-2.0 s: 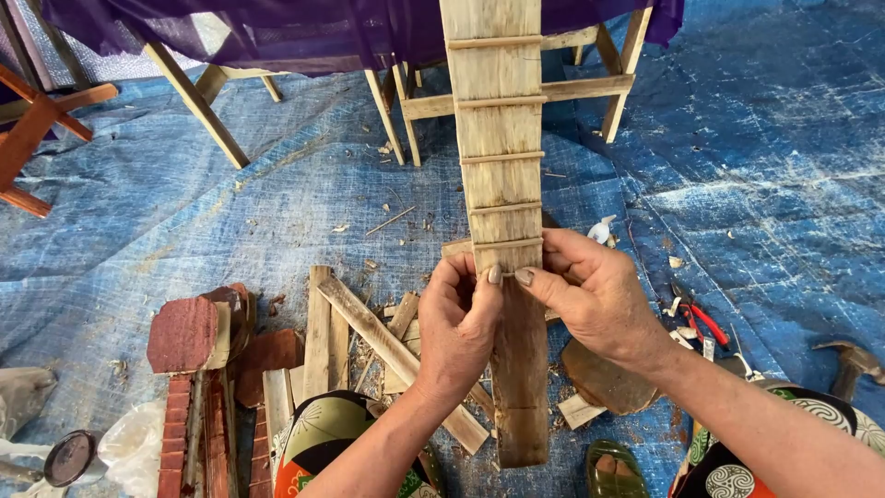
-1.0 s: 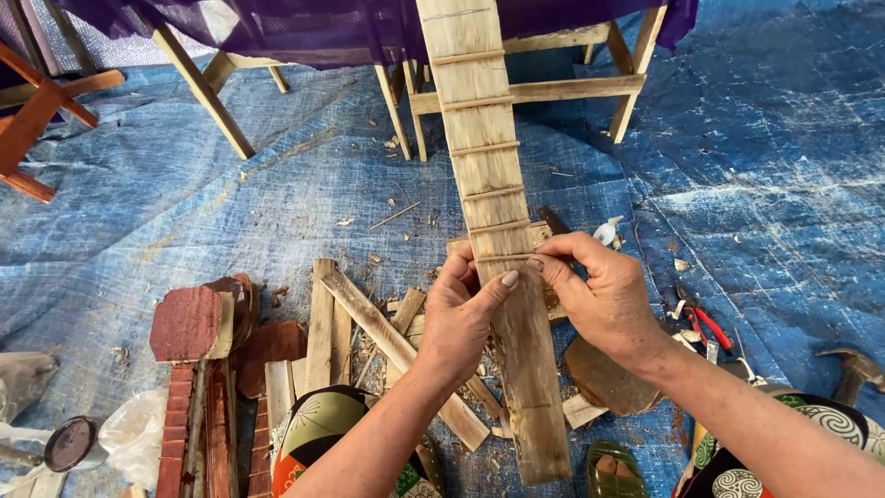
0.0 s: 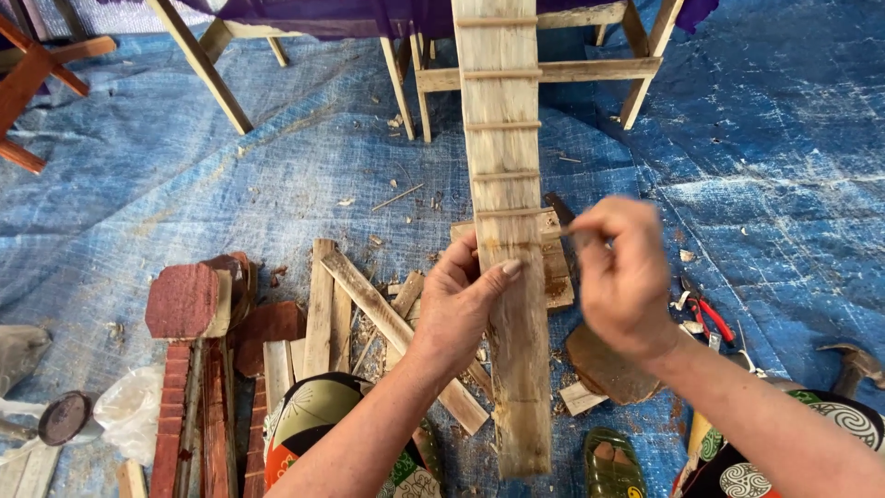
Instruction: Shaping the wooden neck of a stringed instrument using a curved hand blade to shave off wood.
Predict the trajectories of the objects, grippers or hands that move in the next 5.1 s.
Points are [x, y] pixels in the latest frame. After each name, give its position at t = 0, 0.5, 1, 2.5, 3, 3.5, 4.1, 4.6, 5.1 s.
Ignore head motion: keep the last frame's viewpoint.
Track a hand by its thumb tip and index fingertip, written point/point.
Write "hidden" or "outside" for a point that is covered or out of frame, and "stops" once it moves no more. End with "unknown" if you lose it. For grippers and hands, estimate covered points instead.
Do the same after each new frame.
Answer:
pale wooden instrument neck with frets: [509, 241] [425, 176] [463, 174] [495, 208] [548, 253] [601, 360] [563, 402] [559, 410] [555, 414]
small wooden fret stick: [557, 232] [509, 274] [521, 273] [522, 289] stops
curved sickle blade: hidden [749, 389] [749, 389] hidden [585, 371] [554, 374] [514, 385] [509, 391] [504, 391]
left hand: [513, 271]/[509, 234] [427, 193]/[425, 174] [461, 194]/[458, 152] [478, 223]/[489, 199] [521, 278]/[543, 241] [539, 395]/[564, 358] [509, 422]/[507, 421] [505, 438]/[509, 427] [503, 456]/[498, 456]
right hand: [581, 226]/[578, 222] [528, 283]/[528, 284] [528, 291]/[530, 293] unknown

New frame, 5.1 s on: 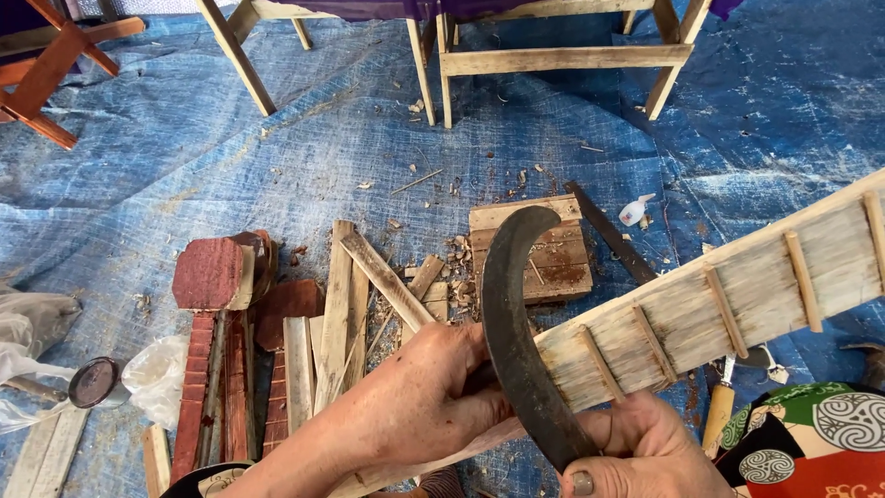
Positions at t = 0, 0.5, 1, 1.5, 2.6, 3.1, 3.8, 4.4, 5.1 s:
pale wooden instrument neck with frets: [564, 368] [569, 378] [575, 385] [570, 390] [564, 389] [566, 388] [566, 412] [576, 406] [563, 402]
curved sickle blade: [516, 353] [515, 357] [517, 355] [512, 365] [504, 368] [503, 365] [491, 374] [502, 376] [480, 374]
left hand: [513, 405]/[508, 406] [516, 431]/[516, 419] [523, 429]/[527, 414] [518, 440]/[518, 429] [520, 428]/[528, 416] [517, 436]/[524, 423] [515, 466]/[538, 385] [529, 449]/[563, 385] [524, 460]/[547, 383]
right hand: [578, 472]/[547, 400] [578, 478]/[552, 424] [582, 477]/[559, 408] [580, 477]/[552, 445] [577, 480]/[542, 432] [575, 468]/[545, 434] [563, 475]/[541, 438] [578, 491]/[540, 432] [559, 467]/[535, 434]

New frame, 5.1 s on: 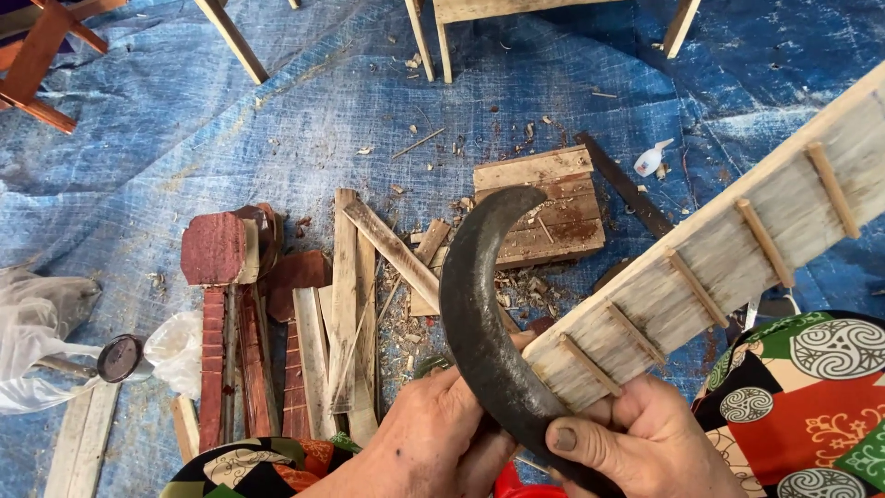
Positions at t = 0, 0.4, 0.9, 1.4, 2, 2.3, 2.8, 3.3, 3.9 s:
pale wooden instrument neck with frets: [556, 371] [554, 362] [558, 367] [553, 373] [547, 360] [544, 363] [538, 368] stops
curved sickle blade: [480, 343] [489, 345] [488, 351] [474, 347] [479, 343] [476, 348] [470, 351] stops
left hand: [517, 430]/[538, 352] [505, 416]/[528, 376] [511, 424]/[536, 380] [506, 430]/[530, 367] [498, 417]/[522, 375] [501, 416]/[525, 354] [492, 420]/[523, 363] [488, 444]/[498, 412] [490, 429]/[506, 395]
right hand: [561, 433]/[538, 401] [563, 467]/[537, 389] [564, 484]/[532, 392] [548, 483]/[520, 411] [548, 478]/[515, 392] [551, 487]/[514, 369] [549, 485]/[509, 371] [529, 480]/[504, 410] [538, 489]/[502, 393]

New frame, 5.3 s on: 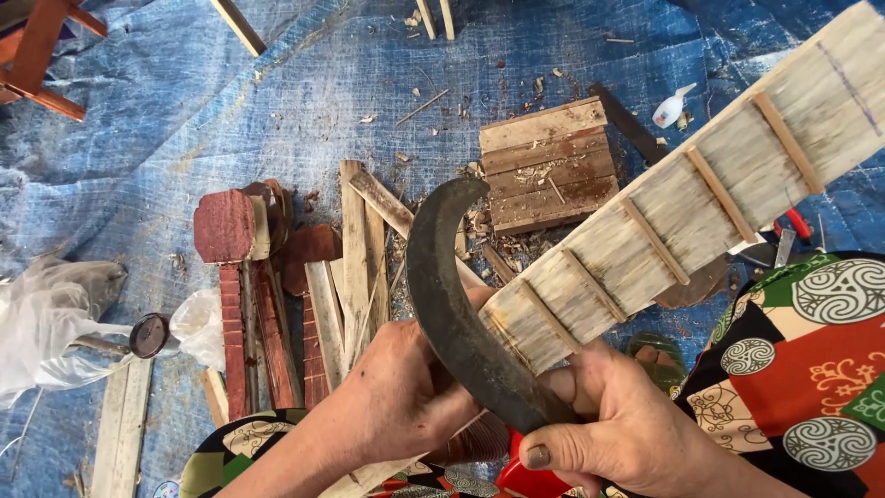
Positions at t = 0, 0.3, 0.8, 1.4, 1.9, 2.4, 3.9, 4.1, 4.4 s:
pale wooden instrument neck with frets: [519, 329] [518, 330] [511, 341] [521, 336] [514, 333] [507, 339] [518, 344] [518, 347] [519, 353]
left hand: [488, 391]/[510, 324] [481, 384]/[502, 314] [466, 408]/[494, 351] [494, 403]/[488, 390] [477, 399]/[489, 363] [471, 406]/[487, 367] [471, 403]/[486, 363] [473, 405]/[488, 356] [475, 412]/[481, 389]
right hand: [531, 449]/[498, 366] [537, 450]/[503, 357] [527, 460]/[487, 367] [530, 444]/[526, 376] [536, 457]/[507, 361] [526, 458]/[495, 394] [527, 447]/[491, 359] [526, 451]/[485, 378] [531, 455]/[488, 372]

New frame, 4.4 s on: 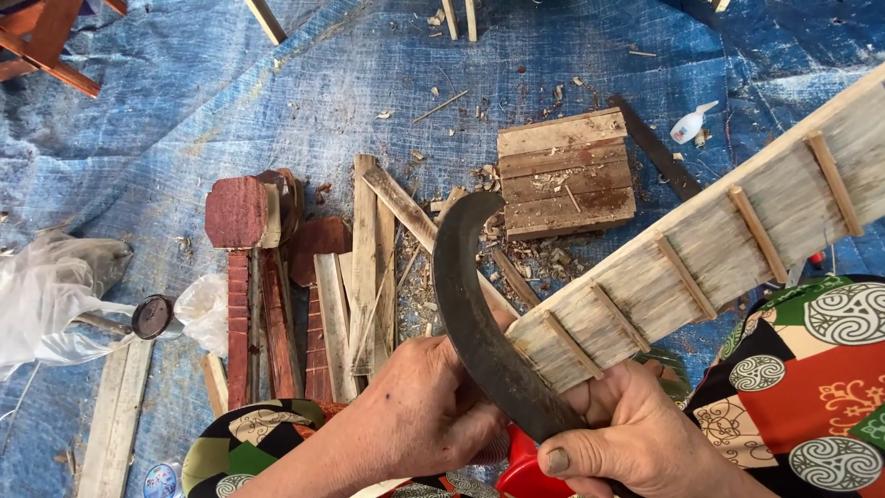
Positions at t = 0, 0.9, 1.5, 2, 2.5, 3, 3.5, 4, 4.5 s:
pale wooden instrument neck with frets: [542, 354] [542, 361] [550, 359] [553, 361] [549, 364] [534, 310] [398, 111] [496, 165] [608, 236]
curved sickle blade: [472, 329] [461, 330] [472, 331] [480, 336] [475, 336] [490, 317] [720, 124] [613, 162] [716, 179]
left hand: [493, 410]/[502, 388] [506, 425]/[514, 348] [500, 414]/[507, 379] [508, 409]/[523, 351] [502, 422]/[523, 351] [518, 340]/[517, 316] [425, 131]/[427, 119] [513, 165]/[534, 169] [543, 241]/[529, 188]
right hand: [548, 457]/[506, 371] [532, 448]/[508, 383] [544, 453]/[554, 459] [561, 453]/[532, 359] [543, 450]/[521, 409] [545, 409]/[532, 328] [731, 242]/[714, 201] [667, 192]/[609, 186] [756, 202]/[715, 217]

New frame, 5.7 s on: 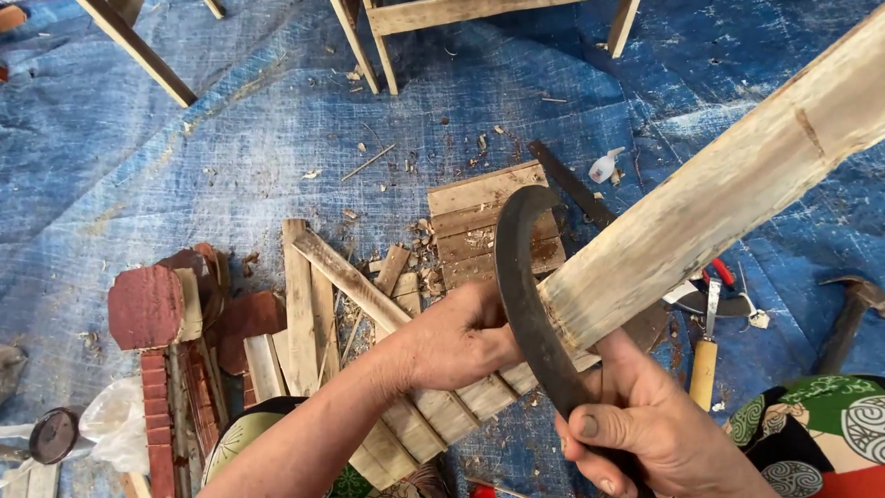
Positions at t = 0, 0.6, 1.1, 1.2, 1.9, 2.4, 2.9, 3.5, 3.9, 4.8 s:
pale wooden instrument neck with frets: [570, 310] [563, 326] [564, 329] [565, 329] [578, 350] [570, 340] [565, 345] [566, 347] [569, 365] [559, 344]
curved sickle blade: [527, 315] [521, 323] [521, 323] [520, 323] [520, 329] [525, 331] [520, 334] [514, 333] [511, 346] [513, 338]
left hand: [536, 336]/[525, 349] [530, 351]/[530, 354] [528, 356]/[523, 363] [526, 356]/[525, 362] [525, 390]/[522, 398] [536, 369]/[535, 376] [525, 375]/[521, 380] [514, 391]/[516, 393] [513, 408]/[518, 408] [515, 381]/[515, 385]
right hand: [575, 415]/[551, 316] [572, 430]/[546, 329] [576, 429]/[544, 347] [574, 430]/[544, 345] [578, 432]/[553, 384] [581, 439]/[559, 395] [581, 437]/[556, 399] [576, 430]/[554, 412] [577, 435]/[554, 406] [579, 437]/[553, 377]

